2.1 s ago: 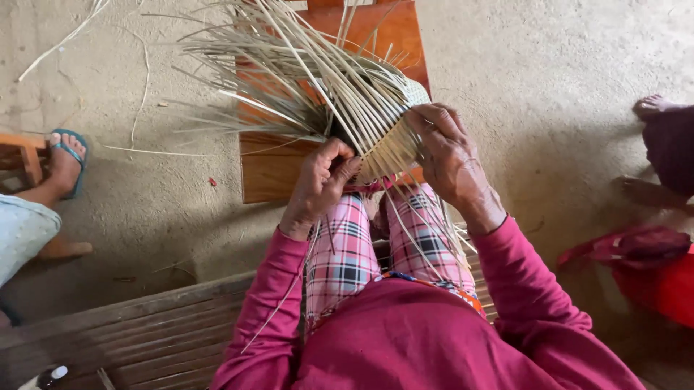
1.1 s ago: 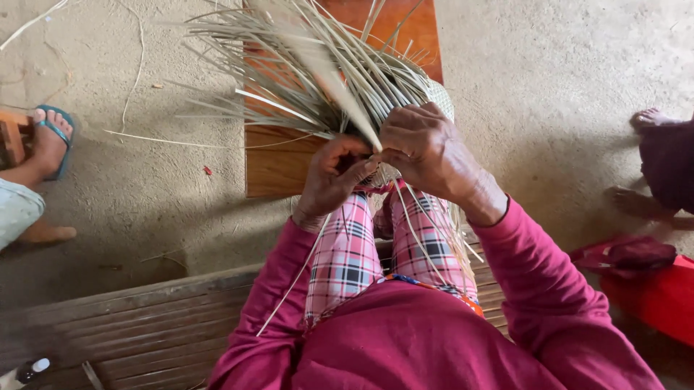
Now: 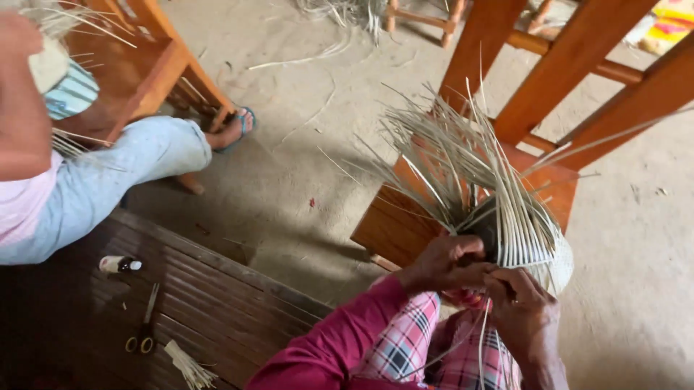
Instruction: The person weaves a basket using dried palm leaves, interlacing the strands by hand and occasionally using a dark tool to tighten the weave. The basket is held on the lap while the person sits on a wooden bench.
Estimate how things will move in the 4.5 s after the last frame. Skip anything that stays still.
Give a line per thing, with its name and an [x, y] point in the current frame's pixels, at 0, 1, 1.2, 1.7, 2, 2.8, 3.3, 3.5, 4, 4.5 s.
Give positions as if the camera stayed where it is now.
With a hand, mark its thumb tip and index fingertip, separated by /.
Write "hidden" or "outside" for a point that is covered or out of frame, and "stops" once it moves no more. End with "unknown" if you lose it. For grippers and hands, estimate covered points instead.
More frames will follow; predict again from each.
partly woven palm-leaf basket: [518, 247] [526, 241] [529, 242] [536, 249] [533, 240] [528, 246] [534, 251] [532, 250] [525, 252] [533, 261]
left hand: [490, 274]/[471, 268] [495, 267]/[502, 246] [499, 266]/[503, 246] [497, 273]/[502, 252] [498, 285]/[499, 255] [496, 267]/[488, 252] [504, 269]/[498, 253] [510, 272]/[501, 252] [501, 267]/[493, 250] [510, 271]/[505, 251]
right hand: [492, 278]/[491, 278] [510, 298]/[510, 268] [507, 293]/[513, 274] [508, 291]/[510, 276] [510, 274]/[508, 261] [561, 264]/[619, 198] [571, 258]/[618, 214] [530, 264]/[604, 213] [475, 298]/[485, 311] [502, 320]/[504, 320]

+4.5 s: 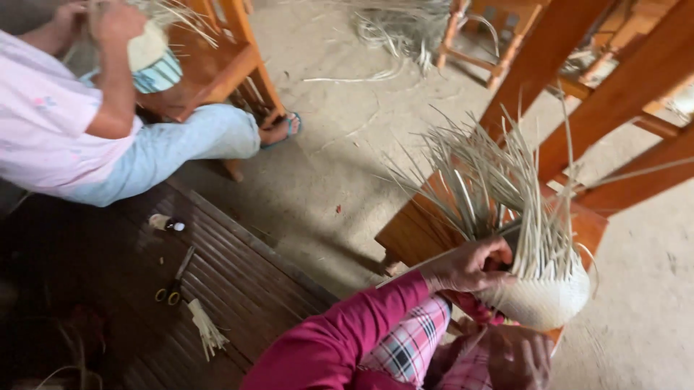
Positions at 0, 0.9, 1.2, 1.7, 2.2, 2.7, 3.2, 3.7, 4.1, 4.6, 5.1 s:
partly woven palm-leaf basket: [534, 276] [538, 275] [537, 275] [538, 273] [539, 272] [543, 276] [546, 275] [559, 281] [564, 274] [569, 270] [533, 270]
left hand: [510, 281]/[508, 264] [504, 271]/[504, 267] [502, 273]/[499, 273] [494, 272]/[493, 273] [492, 262]/[497, 257] [570, 246]/[522, 247] [567, 275]/[549, 234] [560, 286]/[562, 278] [640, 257]/[647, 246] [664, 276]/[658, 269] [515, 279]/[529, 246]
right hand: [496, 329]/[498, 330] [504, 308]/[504, 283] [497, 295]/[500, 284] [500, 276]/[500, 289] [509, 282]/[497, 285] [506, 278]/[496, 286] [499, 284]/[494, 291] [509, 283]/[507, 280] [502, 277]/[498, 284] [529, 295]/[521, 298] [512, 278]/[520, 254]

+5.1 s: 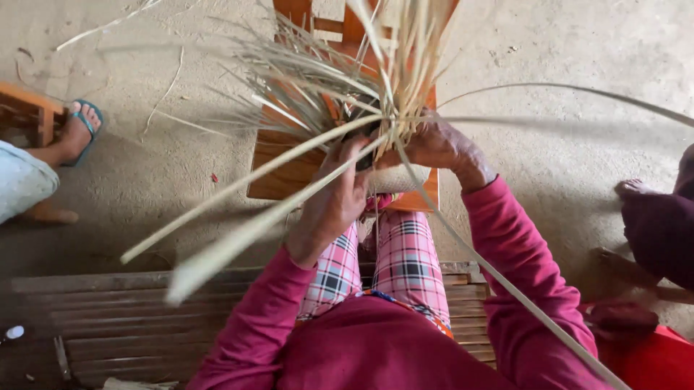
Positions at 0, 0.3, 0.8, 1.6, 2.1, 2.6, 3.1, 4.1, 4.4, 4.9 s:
partly woven palm-leaf basket: [385, 152] [382, 151] [383, 142] [384, 138] stops
left hand: [374, 171]/[368, 134] [366, 170]/[367, 147] [369, 171]/[368, 149] [370, 172]/[375, 148] [373, 173]/[373, 146] [369, 168]/[372, 145] [372, 174]/[379, 145] [380, 170]/[373, 129] [388, 154]/[366, 120] [378, 152]/[367, 116]
right hand: [374, 167]/[371, 139] [378, 152]/[383, 136] [379, 185]/[377, 177] [384, 180]/[378, 166] [386, 179]/[378, 166] [381, 197]/[385, 181] [376, 168]/[377, 154] [397, 147]/[388, 146] [398, 171]/[393, 161] [398, 165]/[398, 159]

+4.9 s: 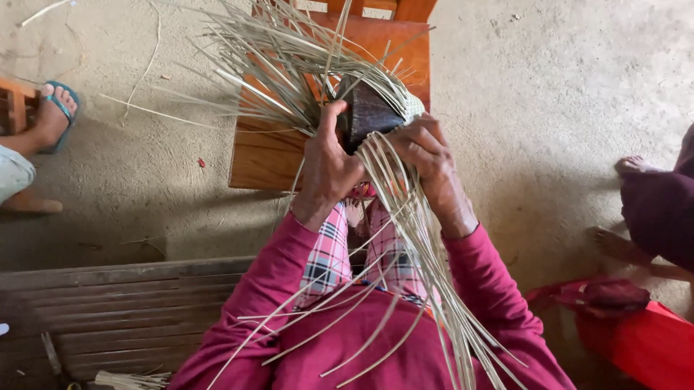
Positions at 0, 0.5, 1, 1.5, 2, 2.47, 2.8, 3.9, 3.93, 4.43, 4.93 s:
left hand: [365, 139]/[353, 99] [372, 146]/[377, 108] [400, 148]/[387, 130] [391, 138]/[385, 110] [394, 132]/[387, 98] [396, 131]/[391, 106] [397, 125]/[392, 98] [381, 128]/[404, 110] [383, 124]/[403, 112] [375, 78]/[374, 68] outside/[289, 13]
right hand: [387, 152]/[388, 146] [387, 142]/[394, 129] [379, 138]/[390, 133] [381, 162]/[390, 154] [392, 143]/[394, 136] [390, 123]/[397, 118] [394, 128]/[401, 124] [426, 111]/[420, 123] [431, 119]/[422, 125] [344, 173]/[353, 135] [482, 299]/[442, 284]

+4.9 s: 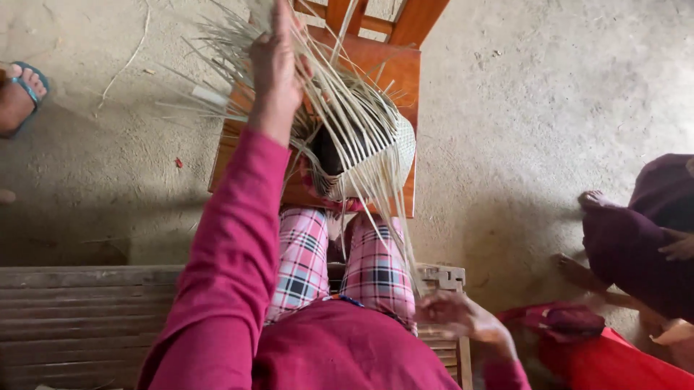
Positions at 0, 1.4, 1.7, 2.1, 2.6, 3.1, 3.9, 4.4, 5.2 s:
left hand: [282, 11]/[291, 28] [368, 141]/[327, 112] [343, 162]/[326, 159] [339, 172]/[329, 166] [337, 170]/[333, 157] [338, 174]/[332, 170] [336, 172]/[329, 171] [341, 173]/[328, 177] [338, 169]/[326, 179]
right hand: [464, 323]/[424, 305] [403, 142]/[408, 137] [270, 213]/[273, 216] [405, 167]/[394, 146] [400, 159]/[387, 147] [356, 178]/[350, 166] [333, 152]/[347, 155] [358, 200]/[350, 200] [354, 189]/[348, 177]

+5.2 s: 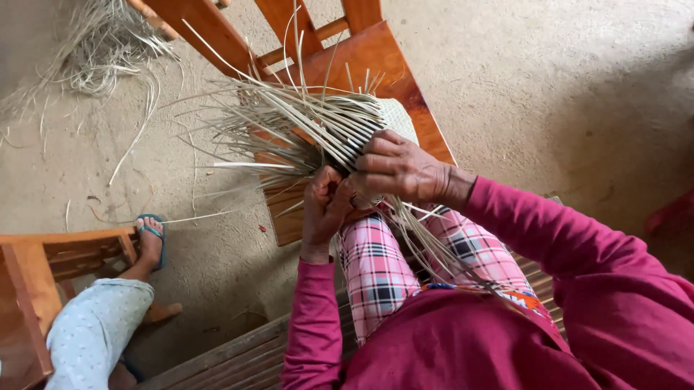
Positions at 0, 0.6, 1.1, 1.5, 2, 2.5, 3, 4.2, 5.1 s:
partly woven palm-leaf basket: [367, 143] [366, 145] [370, 151] [368, 149] [365, 147] [360, 150] [359, 147] [364, 152] [355, 157]
left hand: [349, 179]/[345, 194] [351, 178]/[344, 192] [357, 178]/[342, 198] [355, 175]/[335, 196] [358, 177]/[340, 195] [360, 167]/[330, 160] [359, 140]/[322, 112] [377, 141]/[333, 112] [350, 180]/[328, 152]
right hand: [363, 193]/[357, 183] [368, 198]/[356, 182] [241, 47]/[267, 20] [387, 137]/[361, 61] [370, 210]/[379, 194] [389, 185]/[399, 174] [361, 188]/[355, 158] [380, 139]/[368, 105] [361, 199]/[354, 186]

